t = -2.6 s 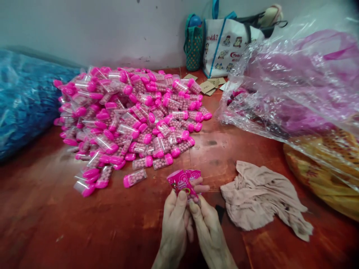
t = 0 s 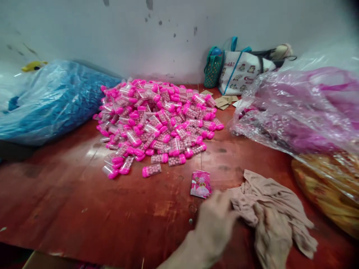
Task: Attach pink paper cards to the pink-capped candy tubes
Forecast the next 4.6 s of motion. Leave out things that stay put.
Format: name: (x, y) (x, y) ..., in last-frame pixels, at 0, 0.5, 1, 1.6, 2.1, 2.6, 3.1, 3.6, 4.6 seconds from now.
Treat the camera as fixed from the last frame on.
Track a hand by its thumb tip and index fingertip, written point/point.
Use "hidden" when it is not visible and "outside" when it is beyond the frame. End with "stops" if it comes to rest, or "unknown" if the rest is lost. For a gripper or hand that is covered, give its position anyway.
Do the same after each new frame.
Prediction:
pink-capped candy tube: (110, 171) (110, 171) hidden hidden (141, 174) stops
pink-capped candy tube: (126, 165) (126, 165) (139, 167) (155, 169) stops
pink-capped candy tube: (113, 163) (113, 163) (126, 164) (143, 165) stops
left hand: (229, 208)/(232, 200) (240, 196)/(237, 190) unknown
right hand: (259, 211)/(256, 214) (260, 207)/(258, 207) (210, 191)/(214, 181) (209, 186)/(206, 179) (211, 192)/(209, 186) (208, 190)/(204, 196) (200, 191)/(199, 193) (204, 190)/(198, 195) (204, 188)/(198, 183)

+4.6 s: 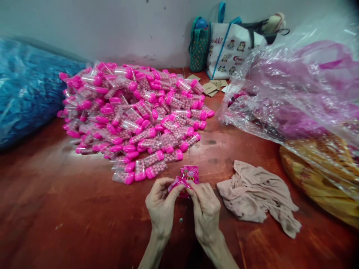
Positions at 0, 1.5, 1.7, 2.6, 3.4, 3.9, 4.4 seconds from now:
pink printed card sleeve: (181, 185) (183, 185) (182, 186) (127, 190) (152, 182) (148, 184) (129, 185)
pink-capped candy tube: (156, 169) (156, 169) (156, 169) (153, 179) hidden hidden (158, 187)
left hand: (181, 185)/(174, 182) (180, 187)/(183, 190) (178, 186)/(180, 191) (118, 184)/(119, 187) (143, 183)/(145, 183) (141, 184)/(141, 180) (115, 182)/(120, 181)
right hand: (191, 190)/(185, 184) (189, 190)/(183, 192) (186, 191)/(185, 185) (156, 182)/(155, 181) (155, 187)/(156, 192) (164, 184)/(158, 194) (159, 187)/(158, 181)

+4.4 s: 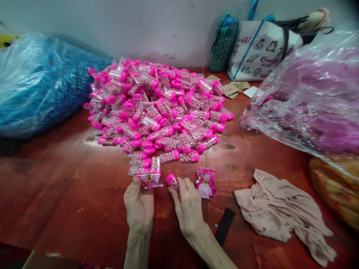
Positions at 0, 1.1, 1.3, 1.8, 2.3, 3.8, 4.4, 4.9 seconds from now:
pink printed card sleeve: (149, 180) (167, 181) (167, 181) (171, 178) (174, 179) (181, 185) (178, 186) (175, 181)
pink-capped candy tube: (175, 185) (198, 184) (195, 187) (197, 186) (200, 186) (183, 209) (197, 207) (201, 193)
left hand: (137, 175)/(141, 175) (159, 178)/(161, 173) (160, 178)/(162, 173) (161, 170)/(167, 169) (171, 174)/(170, 173) (176, 177)/(183, 174) (176, 191)/(175, 178) (172, 186)/(171, 174)
right hand: (175, 186)/(175, 180) (194, 185)/(192, 182) (192, 189)/(191, 186) (192, 188)/(192, 184) (194, 188)/(195, 183) (183, 218)/(178, 203) (199, 209)/(192, 204) (197, 194)/(196, 191)

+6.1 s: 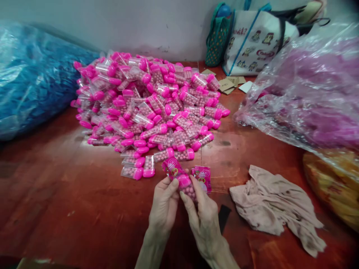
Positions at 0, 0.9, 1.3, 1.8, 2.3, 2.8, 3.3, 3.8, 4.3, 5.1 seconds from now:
pink printed card sleeve: (173, 169) (173, 174) (178, 172) (172, 171) (176, 171) (183, 166) (202, 170) (212, 176) (209, 170) (207, 171)
pink-capped candy tube: (188, 188) (186, 191) (189, 189) (183, 189) (184, 191) (189, 184) (196, 193) stops
left hand: (179, 179)/(181, 174) (181, 182)/(184, 176) (186, 183)/(189, 179) (177, 180)/(184, 178) (177, 181)/(185, 184) (187, 186)/(191, 181) (196, 193)/(199, 200) (200, 195)/(202, 206) (199, 185)/(201, 199) (197, 185)/(198, 197)
right hand: (186, 196)/(189, 175) (185, 199)/(192, 174) (185, 195)/(195, 173) (184, 195)/(195, 172) (189, 193)/(197, 172) (192, 194)/(194, 174) (198, 184)/(193, 183) (200, 184)/(198, 186) (202, 184)/(196, 185) (204, 182)/(195, 191)

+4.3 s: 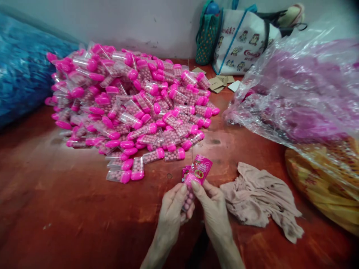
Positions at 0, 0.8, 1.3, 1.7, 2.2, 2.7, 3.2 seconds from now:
pink printed card sleeve: (199, 170) (197, 171) (204, 170) (203, 170) (199, 170) (212, 176) (202, 171)
left hand: (189, 186)/(191, 200) (188, 185)/(189, 198) (193, 188)/(194, 197) (190, 182)/(192, 197) (187, 183)/(190, 197) (195, 184)/(199, 194) (188, 182)/(191, 194)
right hand: (193, 185)/(187, 186) (194, 182)/(186, 192) (196, 179)/(189, 176) (198, 182)/(191, 182) (193, 185)/(188, 187) (195, 183)/(186, 178) (202, 183)/(192, 192)

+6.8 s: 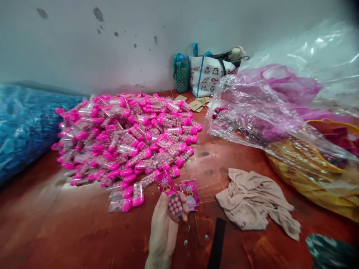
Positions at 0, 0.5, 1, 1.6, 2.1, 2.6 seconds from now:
pink printed card sleeve: (165, 184) (166, 183) (164, 191) (166, 194) (164, 196) (161, 196)
pink-capped candy tube: (174, 204) (176, 204) (177, 210) (181, 214) (178, 215) (175, 213)
left hand: (169, 194)/(182, 196) (172, 193)/(180, 195) (169, 199)/(174, 200) (177, 207)/(181, 199) (175, 202)/(181, 198) (174, 198)/(177, 198)

